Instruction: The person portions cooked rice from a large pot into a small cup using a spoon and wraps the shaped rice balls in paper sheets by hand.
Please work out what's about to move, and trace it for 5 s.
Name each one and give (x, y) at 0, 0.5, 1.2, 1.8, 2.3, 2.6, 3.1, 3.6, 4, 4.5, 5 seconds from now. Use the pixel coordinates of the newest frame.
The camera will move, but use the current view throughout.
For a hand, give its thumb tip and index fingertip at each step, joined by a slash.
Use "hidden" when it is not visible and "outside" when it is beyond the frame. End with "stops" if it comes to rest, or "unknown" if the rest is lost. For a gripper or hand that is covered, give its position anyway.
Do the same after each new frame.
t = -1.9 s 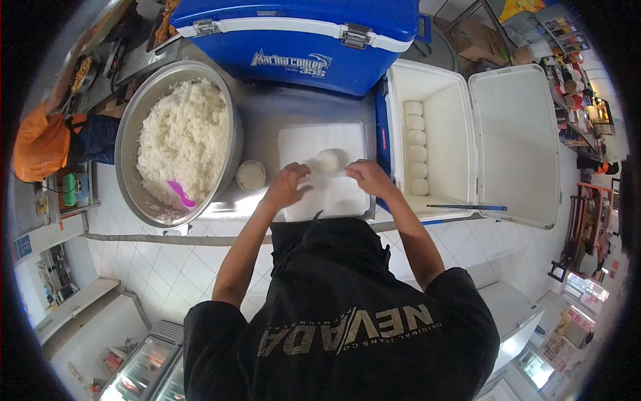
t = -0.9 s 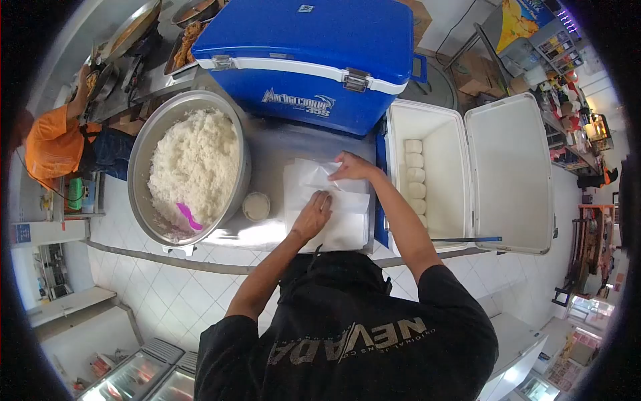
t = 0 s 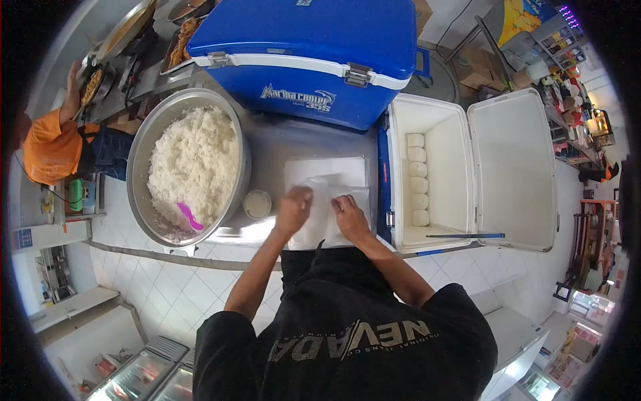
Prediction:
white paper sheet: (324, 194) (324, 194) (327, 201) (332, 191) (333, 195) (330, 198) (324, 193) (355, 196) (407, 224) (416, 221) (419, 214)
shaped rice ball: hidden hidden (328, 200) (332, 192) (332, 195) (329, 198) (323, 193) (354, 196) (408, 225) (417, 221) (420, 214)
left hand: (313, 202)/(311, 192) (282, 205)/(286, 199) (314, 216)/(313, 207) (314, 200)/(312, 184) (319, 199)/(319, 195) (322, 214)/(312, 196) (327, 215)/(324, 200) (362, 196)/(360, 191) (417, 216)/(397, 215) (420, 210)/(402, 211) (425, 208)/(409, 215)
right hand: (339, 212)/(335, 201) (337, 212)/(338, 202) (344, 218)/(345, 208) (349, 201)/(351, 196) (345, 196)/(351, 195) (326, 211)/(344, 191) (312, 197)/(326, 182) (348, 212)/(358, 194) (417, 234)/(413, 219) (424, 232)/(428, 220) (429, 224)/(426, 212)

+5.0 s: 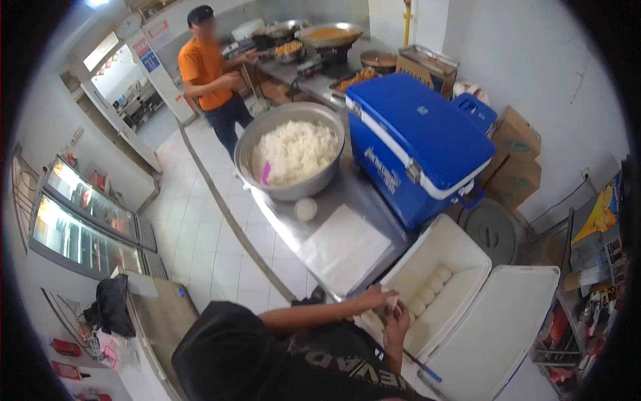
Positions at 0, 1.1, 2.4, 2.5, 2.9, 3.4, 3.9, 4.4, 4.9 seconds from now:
pink plastic rice spoon: (265, 173) (265, 173) (265, 173) (265, 173) (265, 173) (265, 173) (265, 173) (266, 171) (273, 158)
small white cup: (306, 210) (306, 210) (306, 210) (306, 208) (317, 221) (345, 245) (240, 165) (214, 154) (228, 150)
white paper sheet: (390, 300) (422, 290) hidden hidden hidden hidden hidden hidden hidden
shaped rice ball: (390, 300) (422, 290) hidden hidden hidden hidden hidden hidden hidden
shaped rice ball: (306, 210) (306, 210) (306, 210) (306, 208) (318, 222) (329, 230) (340, 238) stops
left hand: (396, 295)/(383, 298) (354, 279)/(354, 269) (318, 218)/(295, 210) (317, 211)/(294, 204) (323, 229)/(309, 207) (294, 252)/(301, 227) (230, 156)/(251, 149) (215, 136)/(221, 145) (223, 135)/(231, 141)
right hand: (390, 311)/(396, 305) (423, 289)/(434, 290) (375, 251)/(380, 248) (352, 238)/(356, 236) (336, 227)/(324, 227) (334, 241)/(349, 234) (234, 158)/(245, 152) (259, 167)/(262, 169) (265, 151)/(269, 154)

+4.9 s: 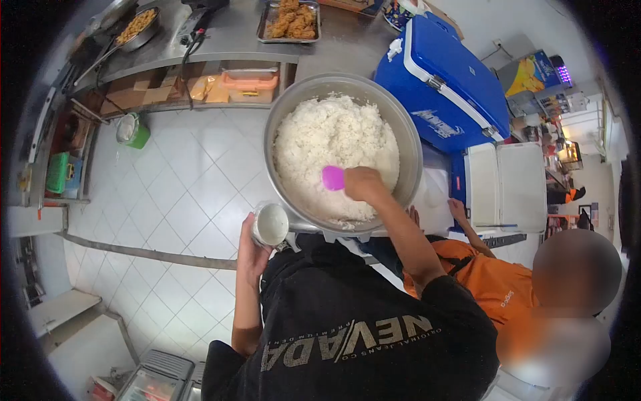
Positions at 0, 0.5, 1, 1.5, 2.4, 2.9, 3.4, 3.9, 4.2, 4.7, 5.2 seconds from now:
pink plastic rice spoon: (338, 178) (328, 178) (329, 200) (352, 176) (320, 185) (357, 199) (329, 160) (359, 161) (357, 171) (400, 228) (388, 253)
small white cup: (269, 225) (281, 219) (275, 224) (291, 189) (308, 150) (286, 166) (322, 165) (332, 156) (335, 171) (354, 193) (387, 178)
shaped rice ball: hidden hidden hidden hidden (309, 147) (287, 163) (311, 158) (334, 153) (339, 170) (356, 189) (386, 174)
left hand: (249, 215)/(266, 210) (261, 208)/(281, 201) (249, 216)/(270, 206) (266, 182)/(284, 177) (296, 136)/(311, 129) (271, 154)/(285, 144) (312, 143)/(327, 144) (323, 140)/(340, 139) (333, 151)/(349, 156) (353, 178)/(372, 177) (392, 171)/(404, 164)
right hand: (350, 181)/(348, 180) (340, 190)/(340, 187) (347, 194)/(345, 196) (362, 176)/(354, 180) (342, 189)/(339, 187) (369, 198)/(365, 201) (348, 185)/(349, 163) (375, 176)/(369, 180) (368, 183)/(367, 192) (413, 249)/(399, 253) (405, 268)/(395, 275)

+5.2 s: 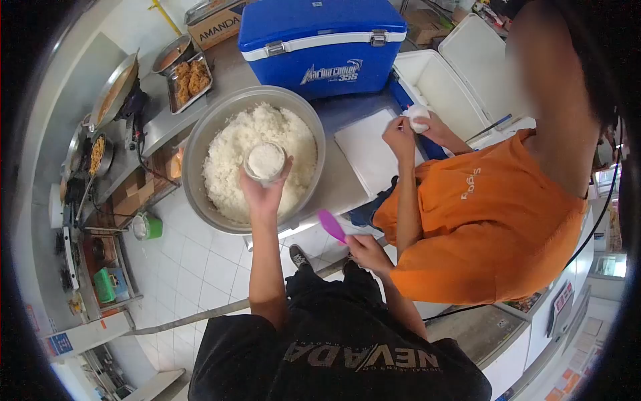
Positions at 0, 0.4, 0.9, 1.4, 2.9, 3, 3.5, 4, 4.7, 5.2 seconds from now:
pink plastic rice spoon: (335, 228) (289, 174) (364, 253) (360, 250) (229, 192) (246, 201) (263, 197) (241, 192) (258, 202) (234, 173)
small white cup: (265, 163) (210, 188) (363, 149) (375, 121) (202, 247) (201, 248) (198, 244) (171, 230) (174, 264) (228, 194)
shaped rice ball: (265, 160) (211, 185) (367, 145) hidden (325, 157) stops
left hand: (248, 159)/(261, 144) (191, 186)/(203, 169) (353, 140)/(364, 136) (386, 127)/(369, 106) (188, 244)/(201, 237) (186, 245)/(199, 237) (182, 246)/(196, 238) (157, 231)/(171, 220) (165, 269)/(173, 256) (209, 193)/(225, 190)
right hand: (347, 237)/(343, 249) (297, 176)/(287, 188) (373, 266)/(364, 268) (370, 263)/(365, 265) (240, 186)/(238, 185) (257, 193)/(257, 193) (267, 193)/(270, 198) (249, 188)/(249, 182) (259, 198)/(262, 204) (236, 179)/(235, 172)

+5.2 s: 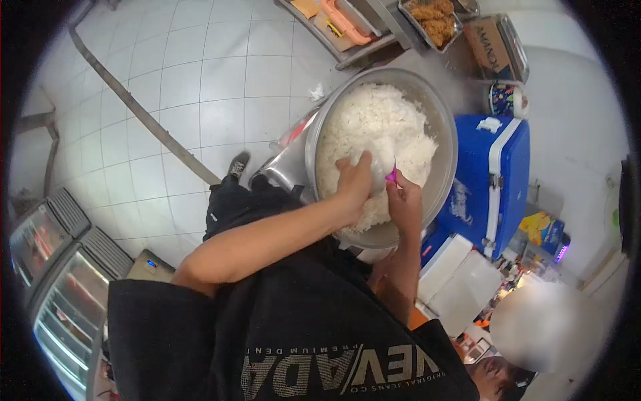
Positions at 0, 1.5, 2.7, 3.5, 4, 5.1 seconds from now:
pink plastic rice spoon: (392, 174) (397, 192) (392, 169) (406, 283) (305, 299) (426, 138)
small white cup: (369, 174) (373, 132) (377, 152) (392, 231) (396, 262) (298, 195)
shaped rice ball: hidden (373, 128) hidden (390, 223) (395, 259) (405, 247)
left hand: (368, 152)/(362, 154) (366, 102)/(388, 113) (373, 127)/(393, 142) (400, 210)/(406, 223) (406, 256)/(405, 257) (289, 170)/(305, 182)
right hand: (389, 182)/(391, 170) (406, 210)/(401, 209) (383, 207)/(403, 186) (401, 302)/(387, 302) (301, 310)/(290, 307) (421, 162)/(423, 154)

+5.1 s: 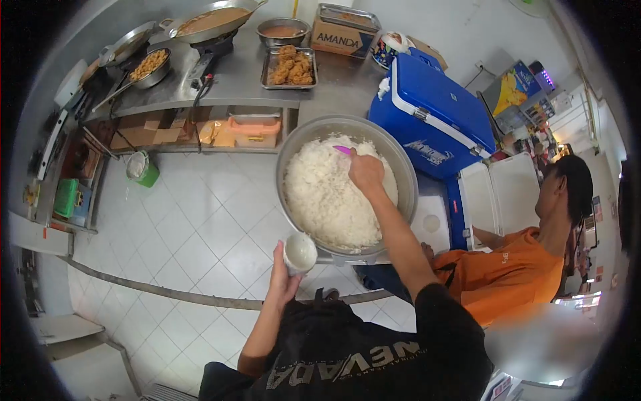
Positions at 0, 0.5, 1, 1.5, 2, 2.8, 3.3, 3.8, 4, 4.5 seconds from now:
pink plastic rice spoon: (345, 150) (328, 219) (327, 212) (325, 207) (342, 226) (332, 202) (347, 229) (346, 176) (339, 179) (353, 177)
small white cup: (299, 254) (294, 243) (297, 245) (294, 246) (298, 245) (295, 249) (281, 241) (334, 197) (328, 188) (335, 181)
left hand: (280, 244)/(300, 244) (271, 231)/(294, 229) (272, 241)/(289, 235) (270, 244)/(286, 237) (274, 242)/(290, 235) (269, 245)/(287, 235) (257, 240)/(273, 227) (319, 184)/(330, 185) (317, 174)/(331, 175) (323, 167)/(337, 168)
right hand: (357, 165)/(355, 160) (344, 219)/(342, 215) (346, 207)/(344, 207) (343, 198)/(336, 198) (351, 224)/(351, 225) (353, 202)/(341, 196) (356, 226)/(359, 228) (358, 183)/(350, 174) (349, 202)/(349, 186) (366, 188)/(362, 193)

